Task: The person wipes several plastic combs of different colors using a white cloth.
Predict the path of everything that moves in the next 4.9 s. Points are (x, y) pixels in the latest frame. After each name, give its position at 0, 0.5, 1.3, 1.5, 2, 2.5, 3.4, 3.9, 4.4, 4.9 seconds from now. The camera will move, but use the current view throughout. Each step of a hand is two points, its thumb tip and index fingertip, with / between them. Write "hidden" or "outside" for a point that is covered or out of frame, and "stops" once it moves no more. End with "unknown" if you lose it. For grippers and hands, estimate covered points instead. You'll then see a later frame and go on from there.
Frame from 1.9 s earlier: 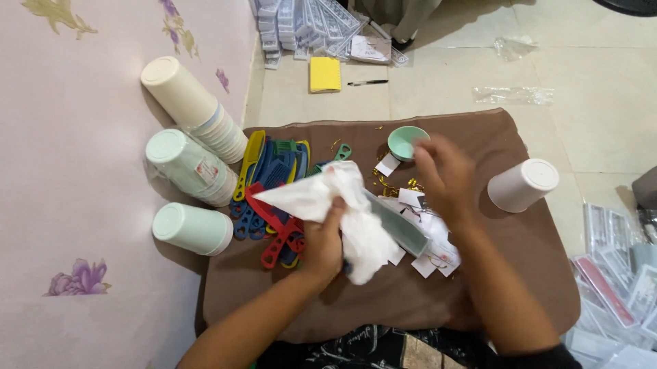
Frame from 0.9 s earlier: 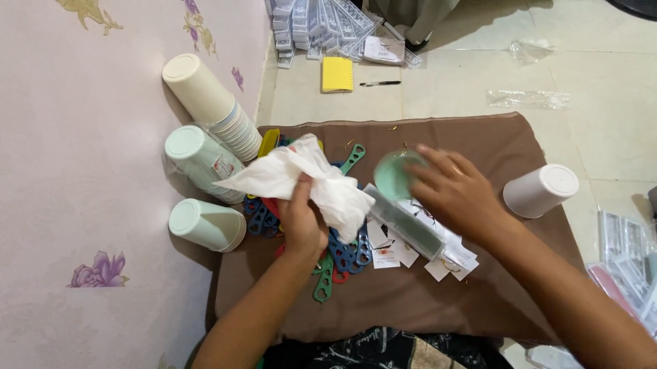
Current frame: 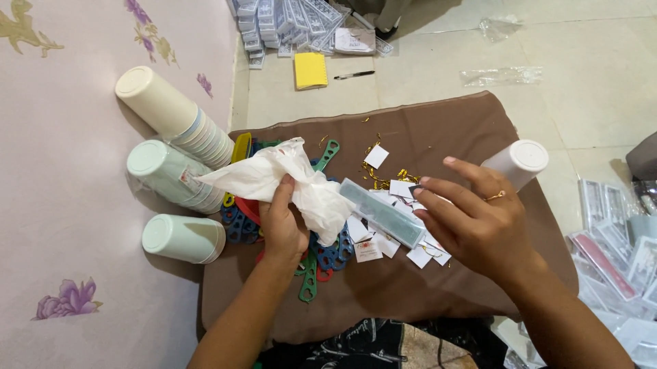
white cloth: (285, 182) (289, 180) (501, 176) (477, 192) (482, 219) (341, 269) (386, 216) (424, 224) (430, 191) (375, 225)
red plastic comb: hidden hidden hidden (288, 213) (278, 219) (367, 225) (381, 252) (377, 224) (376, 235) (395, 220)
left hand: (288, 178)/(273, 161) (293, 177)/(280, 158) (315, 215)/(322, 190) (285, 240)/(272, 212) (260, 242)/(257, 229) (350, 261)/(355, 260) (372, 267)/(377, 284) (365, 248)/(372, 244) (346, 277)/(375, 223) (394, 288)/(400, 311)
right hand: (418, 205)/(420, 196) (510, 168)/(507, 169) (480, 203)/(516, 162) (472, 211)/(485, 184) (496, 216)/(498, 210) (364, 286)/(356, 273) (410, 230)/(397, 214) (455, 224)/(449, 217) (460, 195)/(453, 177) (370, 257)/(368, 245)

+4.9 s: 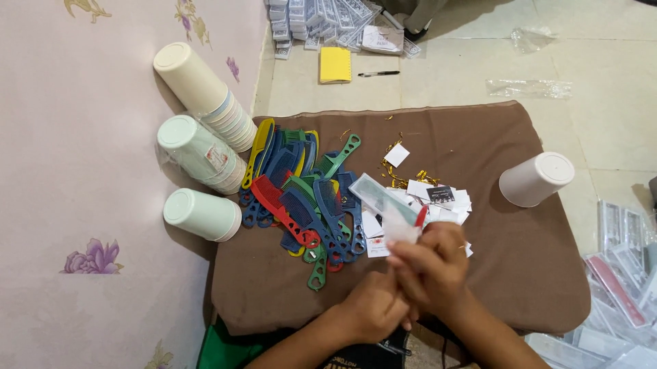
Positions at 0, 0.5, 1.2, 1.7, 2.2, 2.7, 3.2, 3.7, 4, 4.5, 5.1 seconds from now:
white cloth: (402, 225) (423, 244) (384, 255) (371, 262) (418, 254) (504, 266) (390, 228) (383, 212) (376, 217) (394, 244) (391, 250)
red plastic comb: (419, 223) (435, 271) (352, 235) (348, 258) (356, 253) (389, 294) (375, 277) (353, 261) (358, 265) (347, 254) (377, 272)
left hand: (412, 292)/(415, 315) (424, 312)/(431, 262) (360, 266)/(378, 209) (344, 254)/(373, 227) (326, 254)/(346, 217) (400, 286)/(423, 287) (369, 252)/(393, 241) (358, 244)/(373, 223) (369, 255)/(382, 239) (359, 240)/(376, 220) (407, 278)/(403, 244)
right hand: (394, 257)/(394, 245) (453, 236)/(420, 217) (377, 269)/(386, 249) (374, 265)/(363, 247) (409, 226)/(415, 249) (561, 297)/(576, 287) (423, 308)/(405, 298) (561, 288)/(495, 253) (409, 241)/(409, 214) (422, 243)/(418, 200) (408, 271)/(398, 229)

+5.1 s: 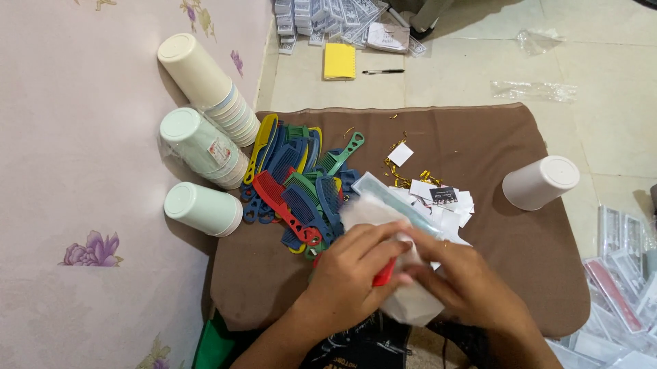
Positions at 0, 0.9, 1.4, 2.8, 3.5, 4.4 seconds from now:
white cloth: (395, 251) (463, 182) (387, 227) (398, 279) (440, 253) (395, 259)
red plastic comb: (382, 273) (334, 261) (346, 257) (356, 290) (360, 278) (354, 260)
left hand: (413, 280)/(409, 245) (368, 257)/(366, 239) (371, 251)/(378, 244) (398, 283)/(391, 276) (398, 289)/(402, 271) (385, 258)/(391, 267)
right hand: (411, 272)/(402, 230) (487, 203)/(499, 204) (386, 275)/(393, 281) (409, 282)/(390, 257) (479, 237)/(475, 226) (411, 273)/(406, 268)

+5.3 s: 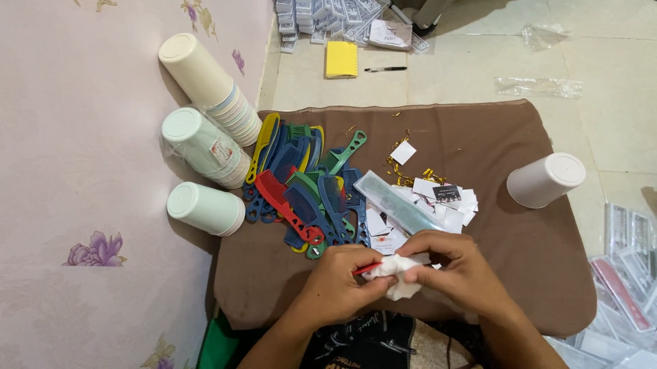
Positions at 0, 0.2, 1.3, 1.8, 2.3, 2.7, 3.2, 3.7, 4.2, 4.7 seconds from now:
white cloth: (396, 275) (399, 279) (348, 255) (356, 247) (350, 255) (380, 260) (404, 285) (481, 193) (473, 204) (472, 207)
red plastic comb: (368, 270) (372, 273) (343, 228) (342, 236) (341, 234) (350, 255) (342, 264) (456, 159) stops
left hand: (393, 278)/(386, 278) (401, 284)/(392, 282) (328, 225)/(368, 204) (344, 233)/(357, 201) (320, 232)/(359, 198) (335, 239)/(345, 201) (314, 234)/(329, 201) (297, 234)/(293, 198) (336, 226)/(367, 210) (328, 234)/(332, 232)
right hand: (401, 275)/(400, 260) (401, 272)/(399, 264) (355, 275)/(335, 252) (351, 313)/(353, 232) (347, 334)/(341, 249) (364, 272)/(366, 240) (381, 305)/(393, 285) (479, 201)/(482, 185) (460, 198)/(467, 189) (462, 201)/(469, 192)

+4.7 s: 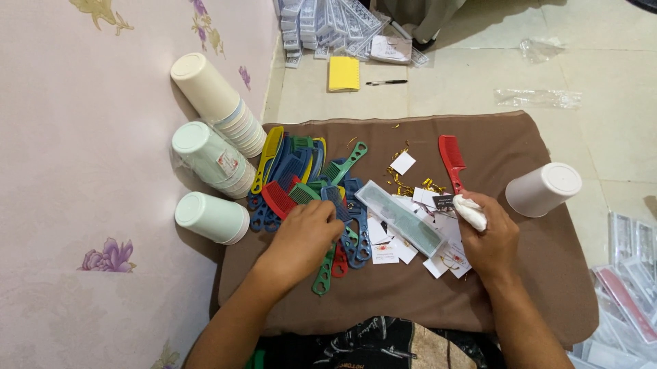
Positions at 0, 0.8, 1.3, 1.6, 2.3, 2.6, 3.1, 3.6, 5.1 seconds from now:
white cloth: (469, 212) (397, 257) (451, 244) (441, 257) (430, 275) (402, 263) (432, 242) (424, 253) (451, 174)
dark blue plastic comb: hidden (371, 270) (375, 289) (398, 275) (389, 279) (381, 283) (386, 277) (365, 261) (464, 156)
left hand: (329, 239)/(333, 237) (370, 269)/(361, 274) (384, 292)/(373, 299) (407, 312)/(394, 320) (395, 295)/(404, 275) (386, 296)/(376, 306) (382, 291)/(402, 257) (360, 278)/(370, 244) (404, 321)/(405, 311)
right hand: (459, 206)/(466, 197) (410, 262)/(392, 241) (442, 244)/(438, 225) (421, 263)/(430, 242) (431, 275)/(420, 254) (381, 291)/(389, 257) (451, 249)/(421, 227) (426, 253)/(410, 246) (455, 175)/(464, 179)

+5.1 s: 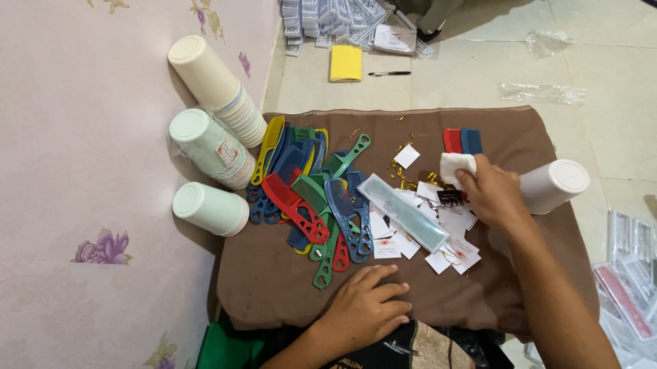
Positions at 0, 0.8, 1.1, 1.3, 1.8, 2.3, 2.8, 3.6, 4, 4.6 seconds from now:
white cloth: (457, 169) (410, 215) (389, 230) (389, 236) (395, 238) (527, 231) (552, 241) (561, 241) (474, 266) (353, 301)
dark blue plastic comb: (473, 152) (478, 164) stops
left hand: (408, 318)/(409, 308) (336, 232)/(328, 218) (351, 236)/(336, 215) (351, 232)/(337, 215) (350, 224)/(338, 226) (347, 228)/(335, 223) (349, 230)/(332, 219) (356, 232)/(338, 210) (422, 283)/(409, 265) (406, 268)/(413, 239)
right hand: (461, 171)/(470, 175) (414, 223)/(418, 217) (398, 239)/(400, 229) (396, 241)/(396, 231) (397, 245)/(397, 231) (521, 234)/(538, 207) (550, 243)/(563, 236) (556, 244)/(576, 251) (385, 296)/(367, 270) (382, 304)/(363, 295)

